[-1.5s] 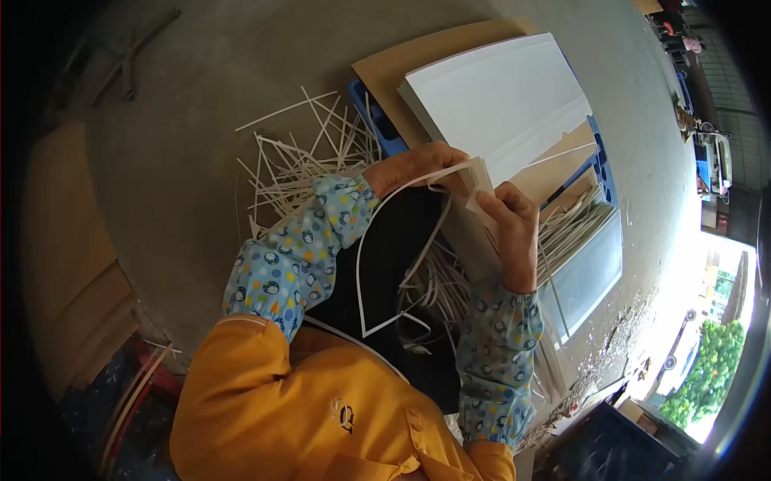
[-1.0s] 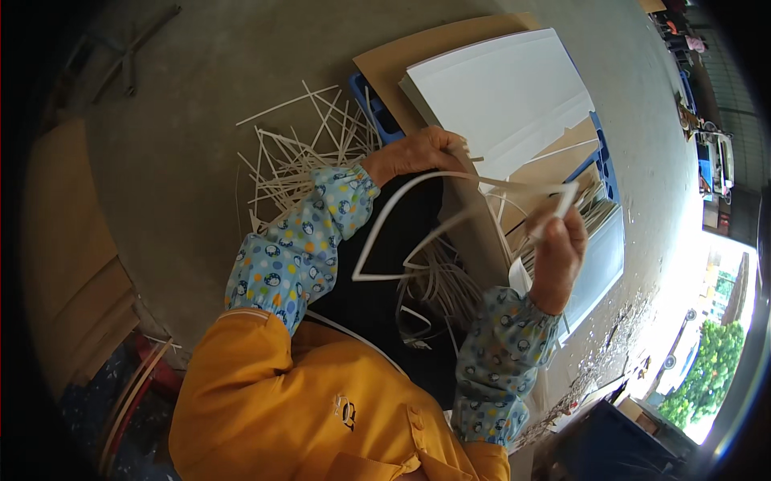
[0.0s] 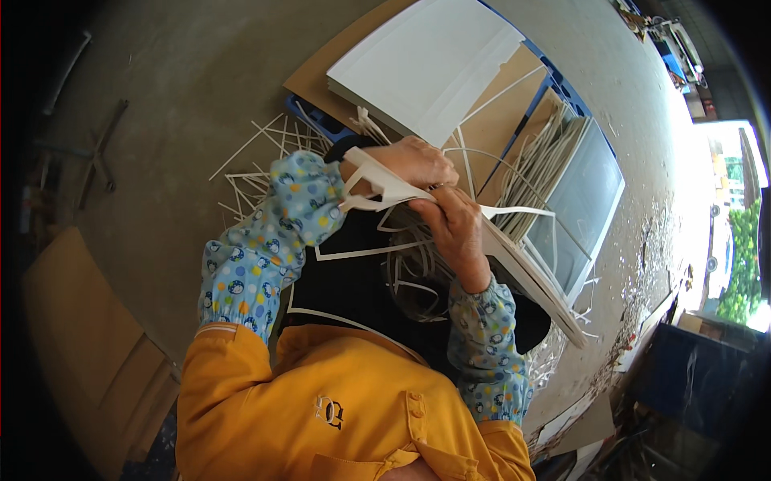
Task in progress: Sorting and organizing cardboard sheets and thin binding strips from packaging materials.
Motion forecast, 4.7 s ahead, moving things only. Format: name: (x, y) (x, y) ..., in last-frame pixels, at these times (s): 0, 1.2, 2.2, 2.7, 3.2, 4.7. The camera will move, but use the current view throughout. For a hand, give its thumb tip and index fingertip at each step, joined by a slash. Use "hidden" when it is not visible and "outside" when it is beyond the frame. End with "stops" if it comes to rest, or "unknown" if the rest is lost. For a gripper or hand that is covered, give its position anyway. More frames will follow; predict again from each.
white and grey cardboard sheets: (482, 231) (458, 216) (454, 214) (455, 208) (457, 214) (513, 242)
bunch of white trim strips: (404, 192) (430, 203) (425, 206) (464, 207) (556, 285) hidden
left hand: (430, 202)/(444, 190) (439, 192)/(430, 186) (436, 190)/(431, 190) (444, 195)/(433, 188) (486, 228)/(484, 230) (497, 204)/(496, 195)
right hand: (413, 202)/(429, 206) (456, 213)/(471, 214) (455, 210)/(458, 209) (475, 218)/(486, 217) (603, 280)/(604, 279) (503, 318)/(504, 310)

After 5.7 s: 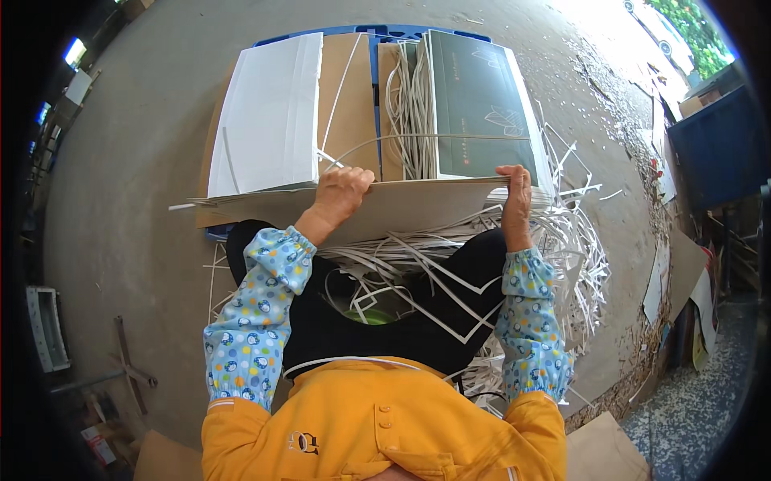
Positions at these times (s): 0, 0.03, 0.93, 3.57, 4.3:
white and grey cardboard sheets: (379, 207) (378, 207) (347, 209) (320, 124) (370, 215)
left hand: (365, 184)/(360, 186) (364, 185)/(359, 185) (369, 182)/(367, 183) (303, 95)/(288, 88) (287, 192)/(258, 165)
right hand: (522, 169)/(505, 168) (522, 170)/(504, 168) (542, 187)/(526, 176) (542, 165)/(546, 148) (437, 198)/(447, 197)

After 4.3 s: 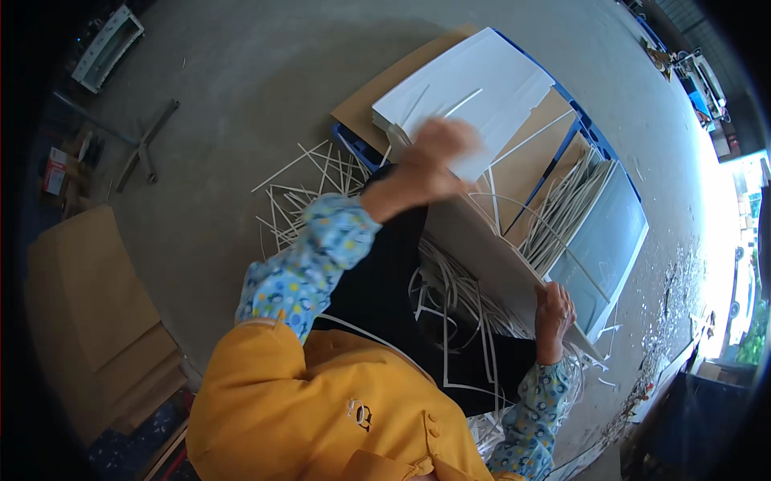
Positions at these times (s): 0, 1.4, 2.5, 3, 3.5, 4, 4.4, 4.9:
white and grey cardboard sheets: (488, 253) (495, 214) (622, 203) (631, 209) (663, 152) (639, 101) (573, 57) (523, 51)
loose white paper strips: (448, 111) (448, 111) (434, 125) (386, 135) (398, 130) (330, 227) hidden hidden
left hand: (473, 186)/(480, 146) (412, 118)/(425, 107) (493, 179)/(507, 152) (324, 284)/(322, 282) (399, 181)/(396, 188) (335, 224)/(327, 225) (422, 169)/(419, 168) (419, 99)/(421, 93)
right hand: (542, 288)/(549, 295) (573, 279)/(582, 284) (673, 336)/(684, 325) (677, 325)/(686, 315) (702, 278)/(708, 270) (710, 237)/(714, 233) (658, 111)/(663, 116) (642, 58)/(631, 60)

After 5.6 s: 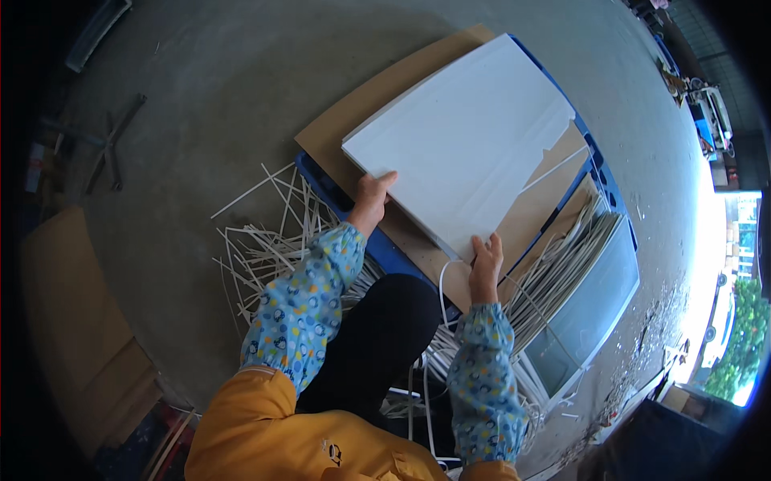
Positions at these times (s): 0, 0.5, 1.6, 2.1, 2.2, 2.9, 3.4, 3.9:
white and grey cardboard sheets: (460, 138) (471, 151) (481, 141) (528, 183) stops
thin curved binding strip: hidden (523, 293) (525, 286) (441, 302) hidden hidden hidden hidden
left hand: (396, 173)/(395, 169) (386, 180)/(386, 173) (404, 201)/(401, 208) (478, 206)/(478, 206) (500, 229)/(501, 229) (468, 220)/(466, 219) stops
right hand: (477, 238)/(486, 229) (456, 243)/(472, 239) (449, 245)/(468, 235) (432, 354)/(433, 351) (452, 340)/(455, 335) (520, 342)/(515, 341) (528, 346)/(523, 344) (527, 345)/(519, 342)

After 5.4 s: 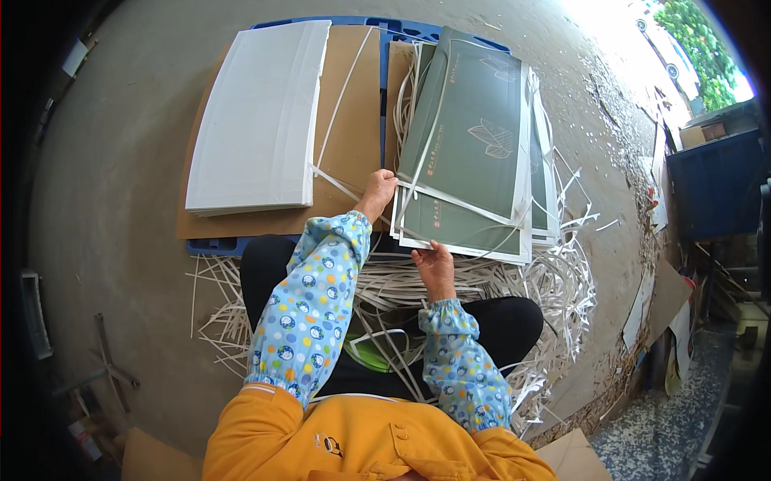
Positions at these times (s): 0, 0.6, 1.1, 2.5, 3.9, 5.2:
green printed cardboard sheets: (467, 144) (475, 144) (474, 148) (469, 159) (155, 164) (336, 241)
left hand: (395, 176)/(392, 173) (409, 218)/(402, 219) (417, 207)/(415, 202) (372, 204)/(381, 193) unknown
right hand: (435, 241)/(430, 240) (446, 230)/(446, 224) (426, 243)/(418, 254) (479, 218)/(489, 205) (476, 203)/(473, 196) (461, 235)/(473, 228)

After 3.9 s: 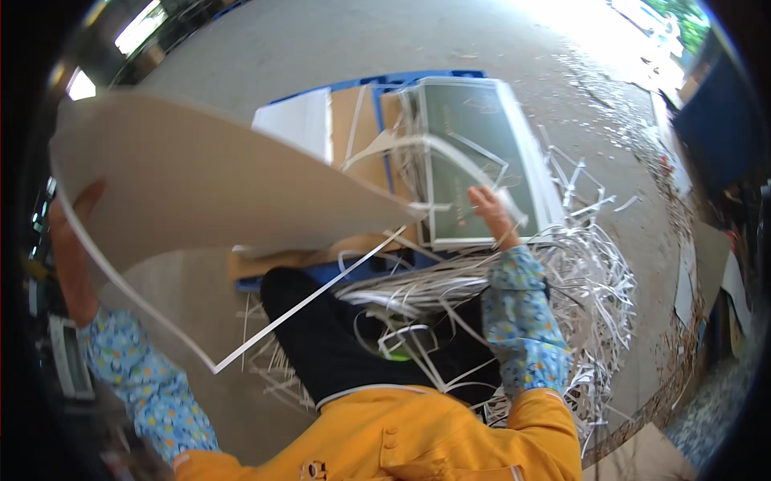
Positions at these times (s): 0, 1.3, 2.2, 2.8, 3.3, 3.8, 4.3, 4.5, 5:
green printed cardboard sheets: (217, 180) (355, 243) (383, 231) (366, 229) (362, 230) (366, 242) (347, 246) (350, 249) (351, 253)
white cardboard edge offcuts: hidden hidden hidden hidden hidden (301, 197) (293, 197) (299, 218) (303, 212)
left hand: (96, 168)/(105, 158) (271, 246)/(268, 233) (319, 239)/(318, 222) (308, 225)/(307, 212) (306, 236)/(304, 228) (310, 237)/(310, 227) (304, 230)/(300, 229) (291, 227)/(293, 228) (250, 252)/(242, 247)
right hand: (475, 202)/(474, 200) (454, 221)/(461, 212) (488, 226)/(495, 213) (344, 207)/(342, 192) (302, 229)/(313, 226) (309, 194)/(311, 200) (302, 205)/(310, 211) (322, 242)/(326, 227) (329, 233)/(339, 226)

